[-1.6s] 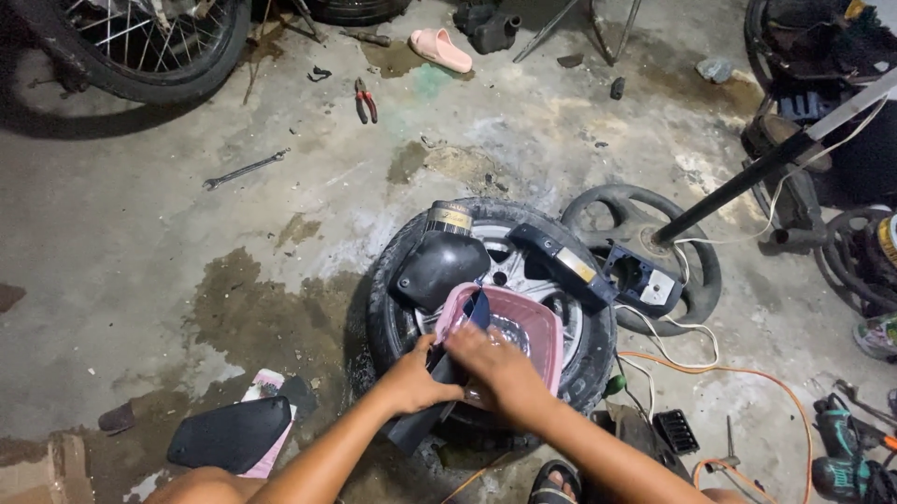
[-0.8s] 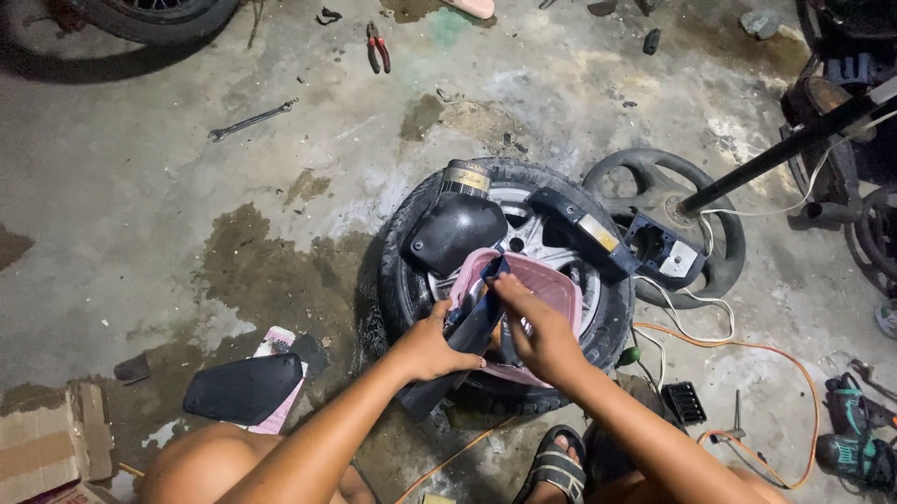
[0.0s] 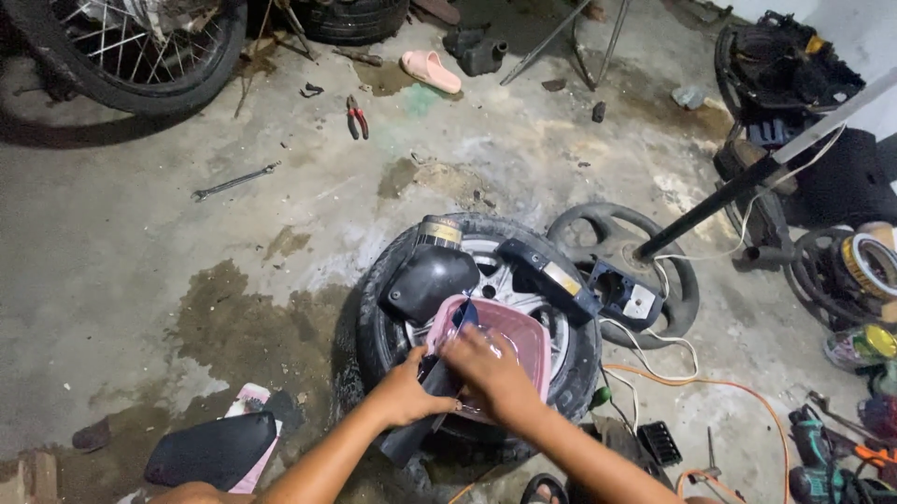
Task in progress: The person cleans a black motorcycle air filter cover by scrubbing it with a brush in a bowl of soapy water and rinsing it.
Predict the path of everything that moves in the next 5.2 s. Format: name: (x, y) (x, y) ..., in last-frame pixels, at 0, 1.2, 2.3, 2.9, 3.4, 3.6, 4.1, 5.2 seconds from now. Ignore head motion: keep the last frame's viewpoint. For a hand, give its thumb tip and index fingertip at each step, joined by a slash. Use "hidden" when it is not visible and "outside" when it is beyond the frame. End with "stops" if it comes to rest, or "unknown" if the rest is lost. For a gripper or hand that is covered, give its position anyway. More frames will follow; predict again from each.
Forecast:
left hand: (456, 407)/(422, 345) (455, 404)/(423, 353) (455, 413)/(427, 354) (440, 413)/(427, 345) (445, 408)/(426, 368) (448, 408)/(423, 375) (448, 409)/(420, 382) (450, 413)/(418, 371)
right hand: (460, 377)/(444, 349) (460, 387)/(439, 361) (488, 346)/(465, 317) (454, 400)/(432, 371) (478, 357)/(454, 328) (475, 356)/(464, 327) (469, 370)/(453, 342) (476, 370)/(462, 351)

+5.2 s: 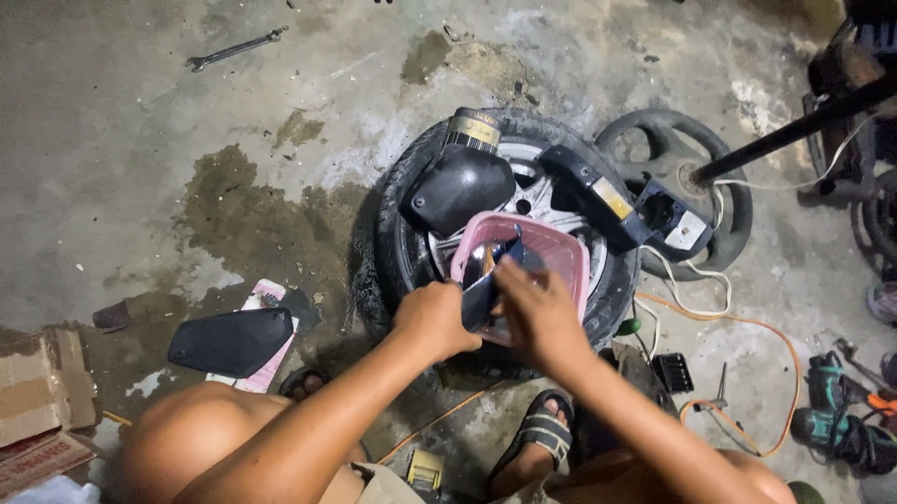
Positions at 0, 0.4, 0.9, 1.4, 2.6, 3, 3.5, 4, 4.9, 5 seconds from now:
small reddish-brown piece of sandpaper: hidden hidden (520, 282) hidden (488, 297) (508, 274) (509, 271) (510, 270) (481, 299) (510, 271)
right hand: (510, 297)/(497, 276) (480, 326)/(475, 300) (527, 272)/(520, 258) (493, 312)/(475, 305) (487, 311)/(482, 291) (511, 287)/(497, 261) (514, 283)/(499, 259) (517, 286)/(500, 261) (498, 317)/(477, 299) (512, 297)/(492, 279)

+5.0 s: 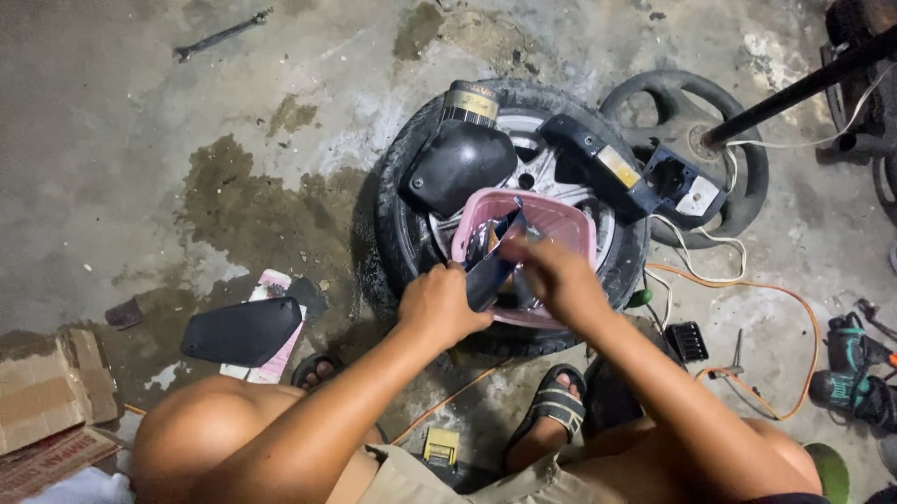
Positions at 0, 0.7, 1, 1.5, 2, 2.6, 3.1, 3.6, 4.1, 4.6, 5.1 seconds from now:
small reddish-brown piece of sandpaper: (512, 249) (484, 280) (484, 284) (481, 281) (484, 281) (479, 288) (478, 280) (482, 287) (492, 274) (499, 267) (508, 253)
right hand: (515, 275)/(493, 258) (498, 300)/(480, 281) (503, 297)/(482, 274) (500, 297)/(478, 277) (491, 309)/(480, 279) (488, 312)/(471, 283) (496, 308)/(474, 285) (489, 307)/(473, 277) (508, 300)/(491, 282) (512, 290)/(493, 268) (516, 276)/(502, 249)

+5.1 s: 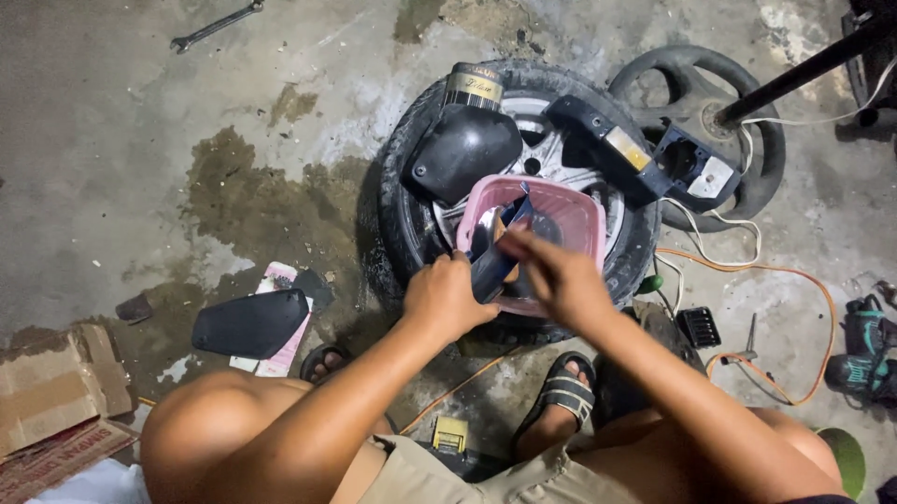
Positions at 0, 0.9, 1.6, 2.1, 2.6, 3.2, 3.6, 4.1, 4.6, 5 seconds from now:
small reddish-brown piece of sandpaper: (513, 241) (488, 278) (493, 265) (577, 218) (574, 218) (569, 219) hidden hidden hidden hidden
left hand: (491, 308)/(455, 259) (498, 310)/(454, 263) (496, 308)/(453, 263) (495, 309)/(456, 264) (474, 315)/(460, 256) (471, 310)/(483, 231) (469, 307)/(487, 240) (477, 306)/(486, 240) stops
right hand: (522, 265)/(507, 237) (504, 294)/(475, 270) (499, 295)/(484, 271) (584, 212)/(568, 191) (526, 267)/(524, 257) (576, 227)/(562, 205) (542, 267)/(515, 232) (537, 269)/(517, 229) (544, 265)/(519, 226) (547, 260)/(528, 216)

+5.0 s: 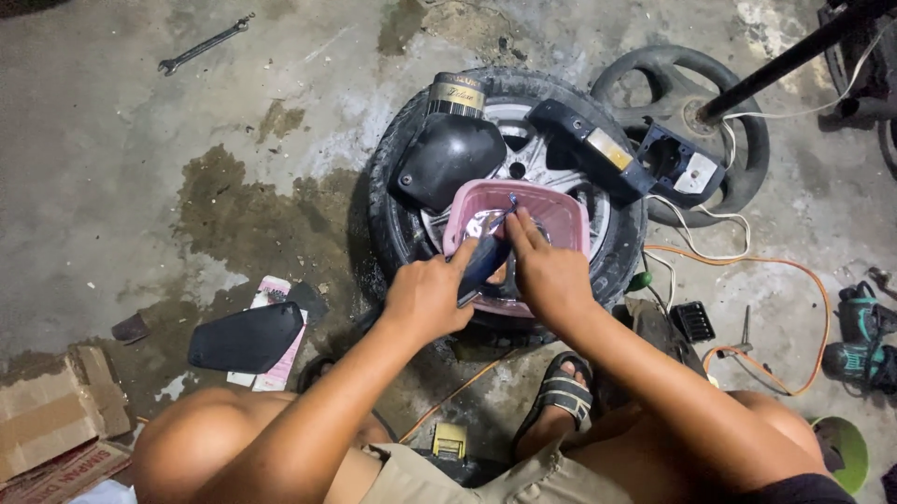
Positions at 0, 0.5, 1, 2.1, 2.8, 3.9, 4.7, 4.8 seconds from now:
dark blue-black plastic motorcycle cover: (478, 269) (478, 268) (477, 268) (475, 271) (481, 264) (477, 273) (484, 244) (487, 240)
left hand: (467, 306)/(471, 240) (468, 309)/(471, 240) (468, 309)/(472, 242) (466, 307)/(472, 240) (467, 308)/(472, 243) (467, 310)/(473, 241) (479, 286)/(476, 218) (477, 283)/(476, 211)
right hand: (531, 260)/(511, 217) (534, 252)/(514, 214) (533, 257)/(511, 221) (511, 284)/(484, 251) (539, 257)/(515, 219) (513, 277)/(487, 244) (513, 251)/(488, 217) (531, 219)/(513, 184)

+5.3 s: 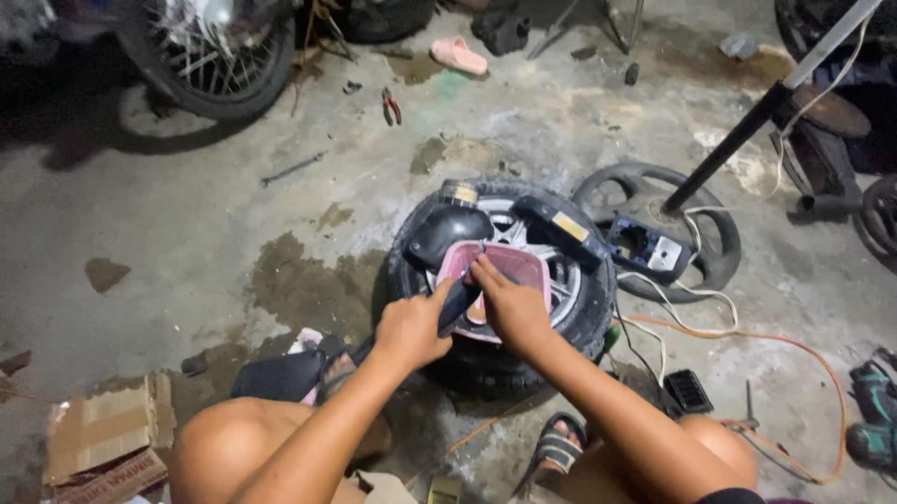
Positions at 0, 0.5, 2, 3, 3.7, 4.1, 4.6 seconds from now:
dark blue-black plastic motorcycle cover: (455, 304) (455, 293) (448, 318) (459, 322) stops
left hand: (445, 339)/(445, 280) (451, 335)/(444, 281) (438, 347)/(441, 304) (454, 350)/(452, 306) (451, 357)/(451, 308) stops
right hand: (493, 294)/(474, 268) (499, 295)/(481, 282) (476, 317)/(461, 297) (485, 321)/(470, 297) (492, 327)/(472, 298) (500, 316)/(484, 292) (502, 319)/(483, 298)

